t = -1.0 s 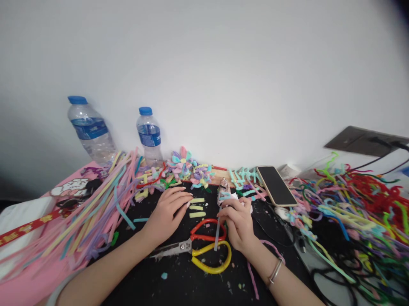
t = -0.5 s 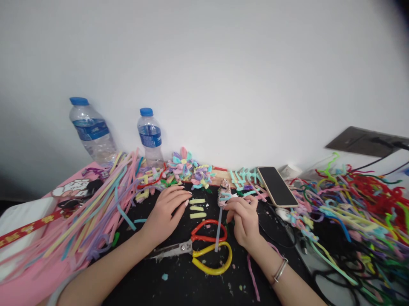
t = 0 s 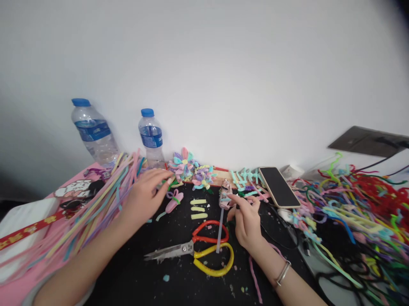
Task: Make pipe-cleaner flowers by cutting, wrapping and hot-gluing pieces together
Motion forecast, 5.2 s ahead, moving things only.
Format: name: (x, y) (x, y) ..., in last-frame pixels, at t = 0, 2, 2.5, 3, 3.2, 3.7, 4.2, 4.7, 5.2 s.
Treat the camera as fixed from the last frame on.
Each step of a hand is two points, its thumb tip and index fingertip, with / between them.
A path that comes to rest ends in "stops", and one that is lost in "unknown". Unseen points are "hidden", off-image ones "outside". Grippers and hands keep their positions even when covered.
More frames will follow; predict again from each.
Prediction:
light blue pipe cleaner: hidden hidden (128, 162) (124, 161) (158, 154) (241, 190) (284, 243) (255, 255) (238, 258)
right hand: (239, 211)/(227, 198) (237, 214)/(232, 222) (236, 215)/(231, 223) (232, 221)/(223, 212) (227, 226)/(216, 217) (217, 216)/(220, 225) (211, 221)/(214, 226) (209, 228)/(206, 230) (207, 231)/(209, 239)

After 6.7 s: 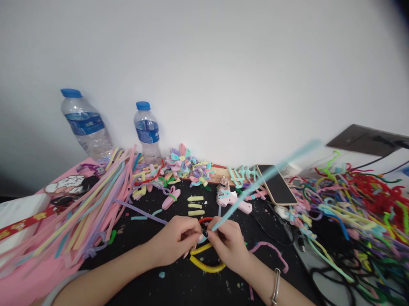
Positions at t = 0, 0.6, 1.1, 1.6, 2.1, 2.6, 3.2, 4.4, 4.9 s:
light blue pipe cleaner: (251, 189) (170, 193) (195, 177) (282, 233) (275, 246) (256, 254) (278, 245) (250, 257) (260, 257)
left hand: (204, 235)/(194, 243) (203, 243)/(197, 250) (205, 239)/(202, 244) (202, 229)/(201, 233) (201, 225)/(201, 232) (203, 232)/(199, 242) (205, 232)/(204, 240) (205, 224)/(198, 241) (204, 227)/(197, 243)

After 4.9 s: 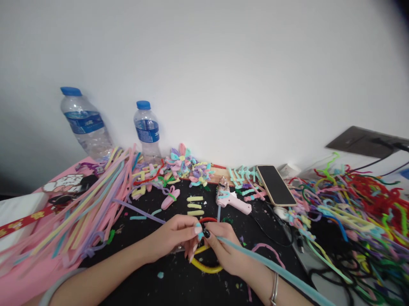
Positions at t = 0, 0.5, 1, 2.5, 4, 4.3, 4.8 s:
light blue pipe cleaner: (259, 258) (274, 209) (253, 211) (235, 212) (236, 213) (246, 212) (242, 214)
left hand: (203, 227)/(196, 243) (199, 215)/(194, 231) (204, 224)/(195, 239) (205, 231)/(199, 246) (204, 227)/(201, 239) (202, 217)/(201, 238) (205, 226)/(197, 239)
right hand: (205, 233)/(213, 248) (212, 228)/(216, 247) (198, 236)/(204, 227) (208, 230)/(207, 239) (211, 223)/(211, 236) (213, 223)/(203, 222) (210, 225)/(201, 224)

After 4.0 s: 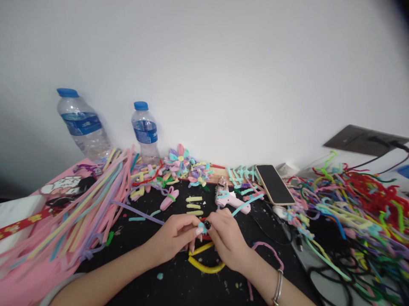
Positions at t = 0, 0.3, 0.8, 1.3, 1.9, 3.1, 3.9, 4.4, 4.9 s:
light blue pipe cleaner: (235, 212) (244, 212) (241, 213) (243, 220) (244, 225) (246, 225) (249, 222) (253, 224) (219, 178)
left hand: (203, 227)/(200, 239) (201, 217)/(200, 238) (204, 227)/(197, 239) (204, 228)/(195, 238) (205, 232)/(194, 240) (200, 233)/(191, 242) (200, 231)/(194, 239) (201, 223)/(199, 232) (194, 208)/(193, 215)
right hand: (210, 223)/(210, 236) (212, 224)/(203, 223) (209, 225)/(201, 224) (206, 226)/(201, 226) (206, 228)/(204, 234) (205, 227)/(210, 238) (208, 228)/(209, 232) (210, 223)/(205, 224) (227, 212)/(220, 196)

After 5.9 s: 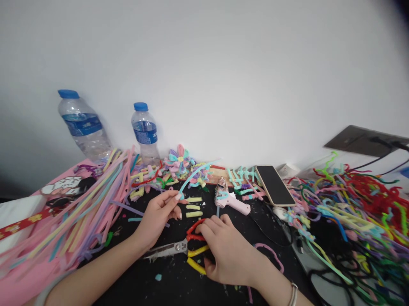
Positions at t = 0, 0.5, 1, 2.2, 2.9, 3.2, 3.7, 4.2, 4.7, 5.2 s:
light blue pipe cleaner: (194, 173) (194, 172) (197, 176) (212, 178) (205, 177) (202, 178) (200, 180) (201, 180) (200, 180) (194, 179)
red and yellow handled scissors: (187, 247) (193, 268) (234, 223) (215, 209) (217, 207) (217, 208) (215, 209) (215, 211) (214, 211) (220, 203)
left hand: (183, 195)/(182, 196) (184, 194)/(182, 195) (185, 197)/(184, 199) (185, 202)/(186, 204) (185, 202)/(184, 206) (185, 202)/(185, 206) (186, 202)/(187, 204) (185, 201)/(187, 203) (185, 201)/(185, 207) (185, 200)/(184, 207)
right hand: (207, 255)/(201, 242) (227, 272)/(221, 265) (220, 249)/(223, 239) (218, 217)/(221, 207) (219, 212)/(223, 205) (218, 213)/(222, 206) (219, 216)/(219, 207) (218, 216)/(219, 211) (217, 217)/(219, 211) (220, 216)/(225, 208)

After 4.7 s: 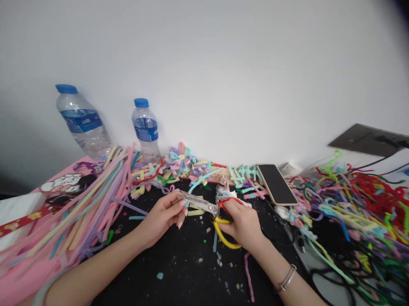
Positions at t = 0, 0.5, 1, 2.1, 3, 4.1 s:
red and yellow handled scissors: (217, 210) (222, 202) (216, 213) (216, 215) (215, 216) (236, 190)
right hand: (219, 216)/(221, 210) (222, 215)/(227, 207) (216, 224)/(221, 215) (214, 227)/(220, 216) (213, 227)/(221, 219) (236, 198)/(241, 196)

